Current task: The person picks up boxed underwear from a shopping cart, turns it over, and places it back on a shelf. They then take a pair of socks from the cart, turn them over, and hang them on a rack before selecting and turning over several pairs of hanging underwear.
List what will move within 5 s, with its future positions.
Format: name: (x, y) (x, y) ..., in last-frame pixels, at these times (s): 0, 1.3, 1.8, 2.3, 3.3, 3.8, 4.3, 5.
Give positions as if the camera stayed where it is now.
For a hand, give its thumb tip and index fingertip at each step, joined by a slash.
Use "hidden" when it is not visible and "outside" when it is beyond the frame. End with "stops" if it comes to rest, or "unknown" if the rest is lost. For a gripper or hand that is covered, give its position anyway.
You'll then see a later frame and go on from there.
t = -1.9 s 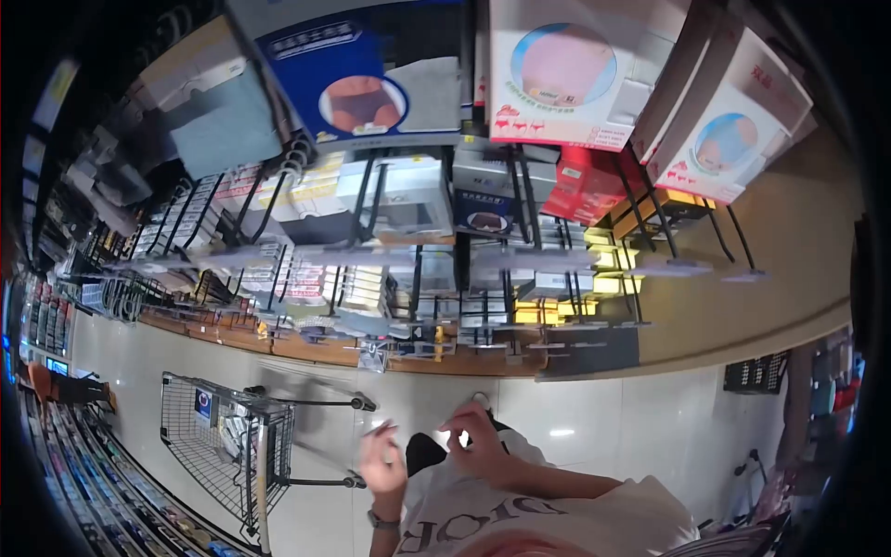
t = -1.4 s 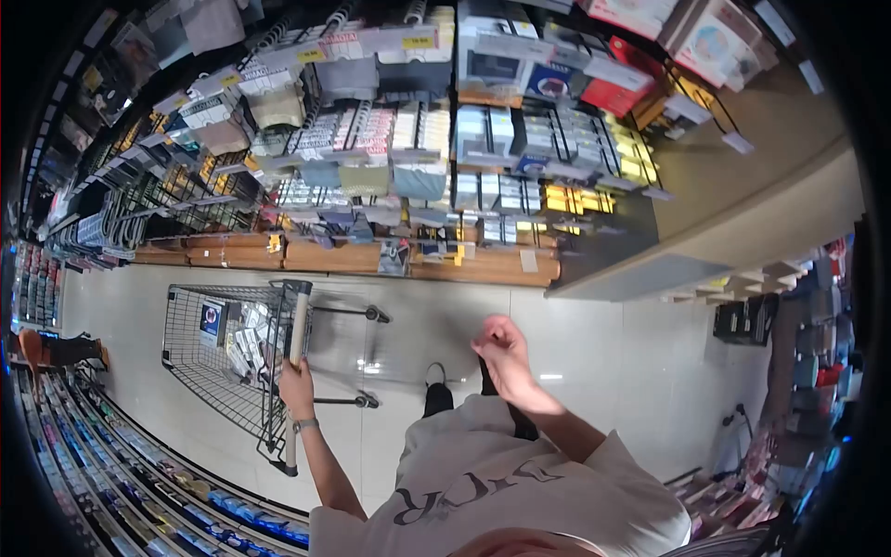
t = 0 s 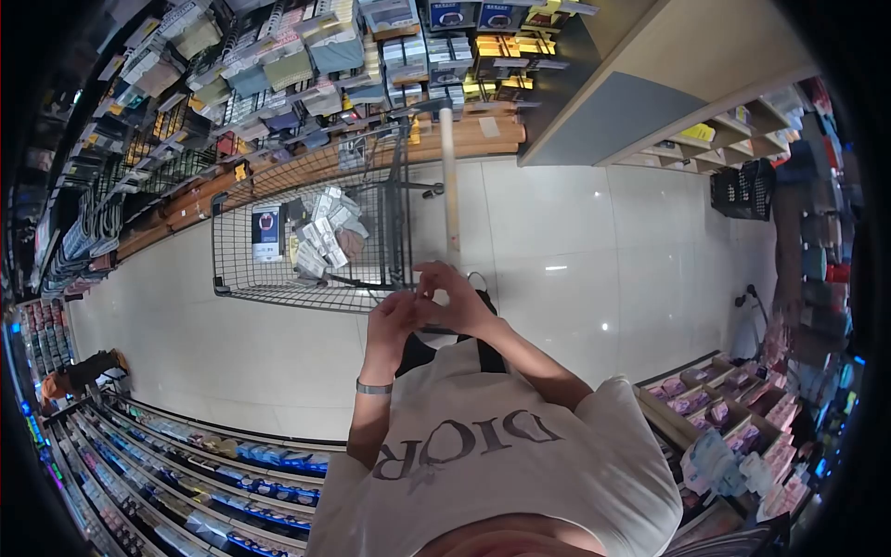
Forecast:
metal shopping cart: (334, 230) (424, 177) (428, 179) (433, 173) (457, 195) stops
blue and silver underwear box: (266, 233) (345, 187) (357, 180) (347, 159) outside outside outside outside
left hand: (407, 297)/(416, 295) (337, 208)/(331, 212) (367, 204)/(351, 217) (350, 193)/(345, 183) (234, 3)/outside outside outside (618, 23)/outside
right hand: (421, 304)/(414, 270) (366, 244)/(374, 250) (367, 241)/(373, 245) (372, 231)/(381, 207) outside (647, 57)/(601, 28) (679, 70)/(631, 39) (672, 74)/(638, 48)

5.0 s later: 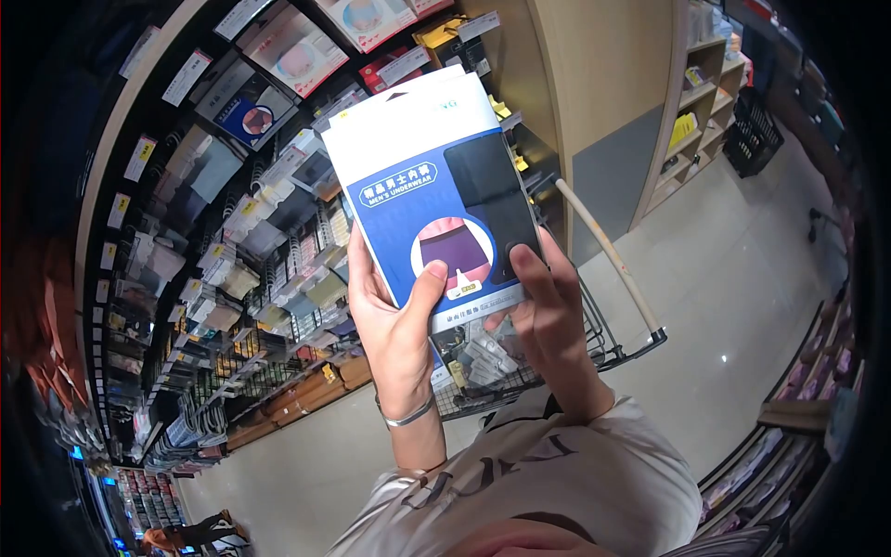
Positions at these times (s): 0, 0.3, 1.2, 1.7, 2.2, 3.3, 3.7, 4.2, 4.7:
blue and silver underwear box: (434, 206) (455, 185) (423, 242) (449, 232) (423, 270) (390, 155) (383, 153) (371, 132) (373, 129)
left hand: (444, 260)/(381, 208) (464, 280)/(365, 203) (345, 330)/(409, 249) (456, 284)/(400, 254) (404, 340)/(389, 284) (377, 163)/(365, 161) (371, 156)/(364, 157) (363, 143)/(360, 147) (417, 320)/(420, 315)
right hand: (520, 248)/(498, 228) (506, 303)/(509, 245) (480, 363)/(490, 300) (453, 308)/(457, 267) (480, 305)/(462, 275) (393, 162)/(394, 146) (383, 151)/(385, 140) (377, 129)/(383, 123) (498, 313)/(491, 294)

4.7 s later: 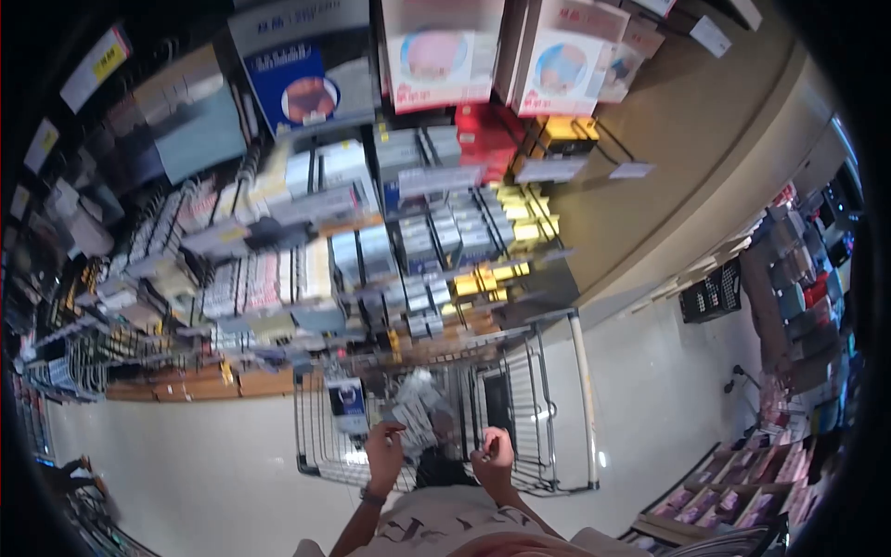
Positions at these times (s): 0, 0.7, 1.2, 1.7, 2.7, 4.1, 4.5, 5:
blue and silver underwear box: (347, 404) (347, 404) (346, 404) (347, 411) (417, 503) (576, 471) (580, 485) (563, 488)
left hand: (394, 432)/(400, 428) (349, 431)/(353, 434) (345, 424)/(348, 424) (336, 429)/(332, 428) (351, 470)/(366, 460) (577, 537)/(586, 544) (571, 540)/(588, 546) (552, 536)/(568, 532)
right hand: (482, 450)/(485, 434) (437, 483)/(435, 472) (435, 471)/(430, 464) (438, 472)/(435, 466) (436, 552)/(446, 502) (547, 499)/(533, 515) (601, 507)/(597, 518) (554, 507)/(551, 514)

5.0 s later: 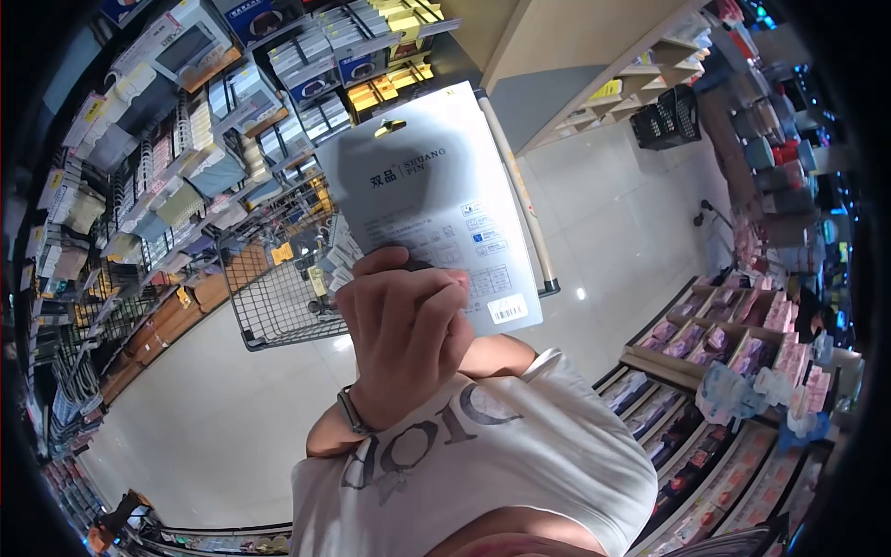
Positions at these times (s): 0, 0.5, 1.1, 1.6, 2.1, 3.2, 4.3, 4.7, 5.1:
blue and silver underwear box: (434, 216) (382, 243) (287, 298) (251, 324) (161, 331) (162, 371) (214, 358) (208, 344) (294, 240)
left hand: (446, 307)/(459, 290) (383, 334)/(388, 318) (220, 385)/(197, 390) (190, 338)/(218, 301) (123, 354)/(136, 327) (112, 381)/(129, 363) (125, 393)/(145, 341) (208, 431)/(155, 337) (272, 318)/(253, 259)
right hand: (431, 252)/(413, 251) (363, 284)/(341, 279) (274, 339)/(252, 330) (237, 366)/(223, 358) (259, 377)/(257, 338) (214, 450)/(218, 447) (223, 418)/(217, 377) (222, 410)/(222, 365) (288, 294)/(312, 245)

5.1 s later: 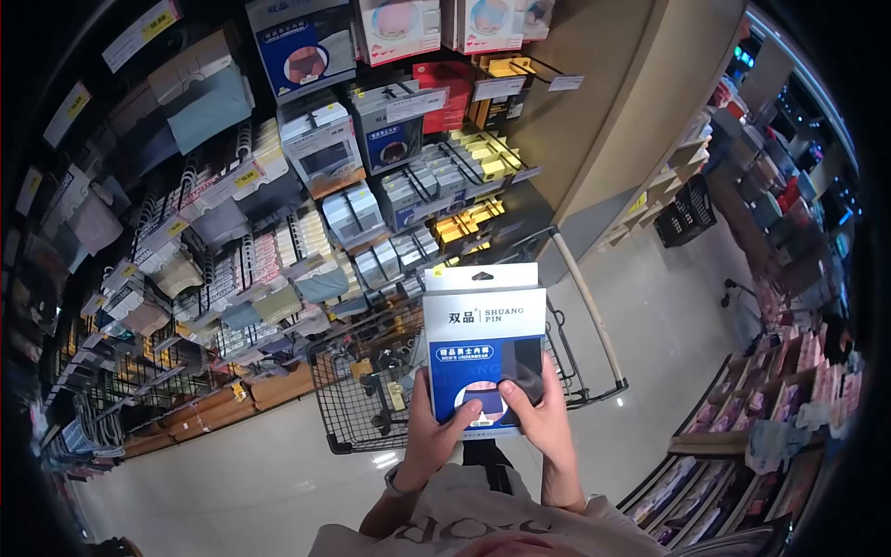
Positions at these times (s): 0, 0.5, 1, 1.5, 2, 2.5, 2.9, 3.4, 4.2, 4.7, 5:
blue and silver underwear box: (484, 348) (488, 263) (449, 224) (416, 151) (416, 151) (415, 150) (401, 136) (392, 152) stops
dark socks pack with yellow label: (366, 366) (366, 366) (366, 366) (366, 366) (366, 366) (366, 366) (366, 366) (366, 366) (366, 366) (366, 366) (383, 392)
left hand: (479, 404)/(450, 361) (485, 293)/(467, 277) (447, 230)/(432, 222) (414, 155)/(398, 157) (411, 152)/(392, 155) (408, 152)/(391, 152) (395, 139)/(378, 139) (384, 302)/(384, 293) (445, 437)/(445, 439) (422, 434)/(425, 434) (375, 392)/(367, 411)
right hand: (504, 383)/(514, 350) (528, 270)/(516, 238) (471, 219)/(470, 209) (429, 158)/(432, 143) (428, 158)/(431, 142) (427, 153)/(429, 141) (414, 135)/(416, 131) (493, 289)/(498, 276) (522, 402)/(517, 392) (529, 410)/(524, 405) (529, 406)/(523, 402)

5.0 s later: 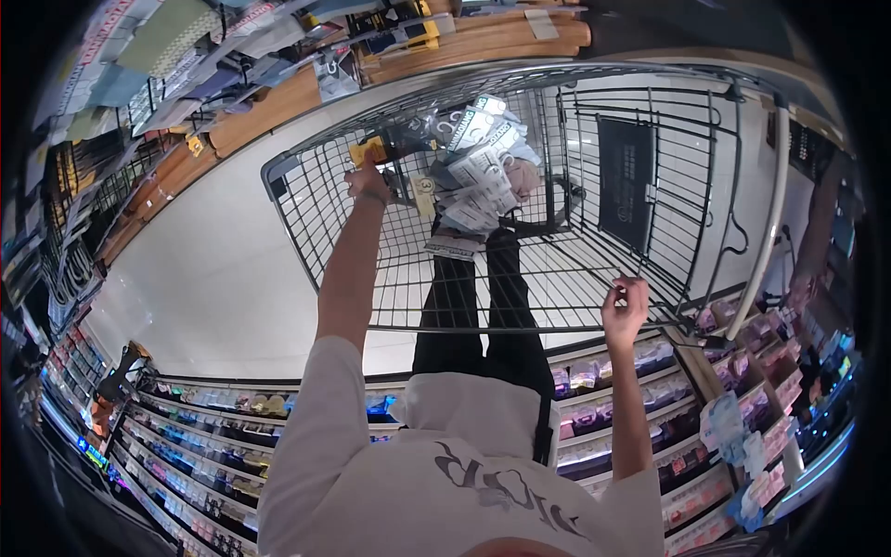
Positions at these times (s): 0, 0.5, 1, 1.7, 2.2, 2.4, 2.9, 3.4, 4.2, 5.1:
dark socks pack with yellow label: (386, 145) (397, 158) (401, 475) outside (203, 513) (185, 491) (86, 388) (61, 322) (54, 304) (51, 333)
left hand: (371, 150)/(354, 177) (370, 195)/(358, 190) outside outside outside outside (72, 460)/(75, 467) (38, 387)/(31, 377) unknown
right hand: (620, 290)/(619, 283) (619, 288)/(619, 283) outside outside outside outside unknown

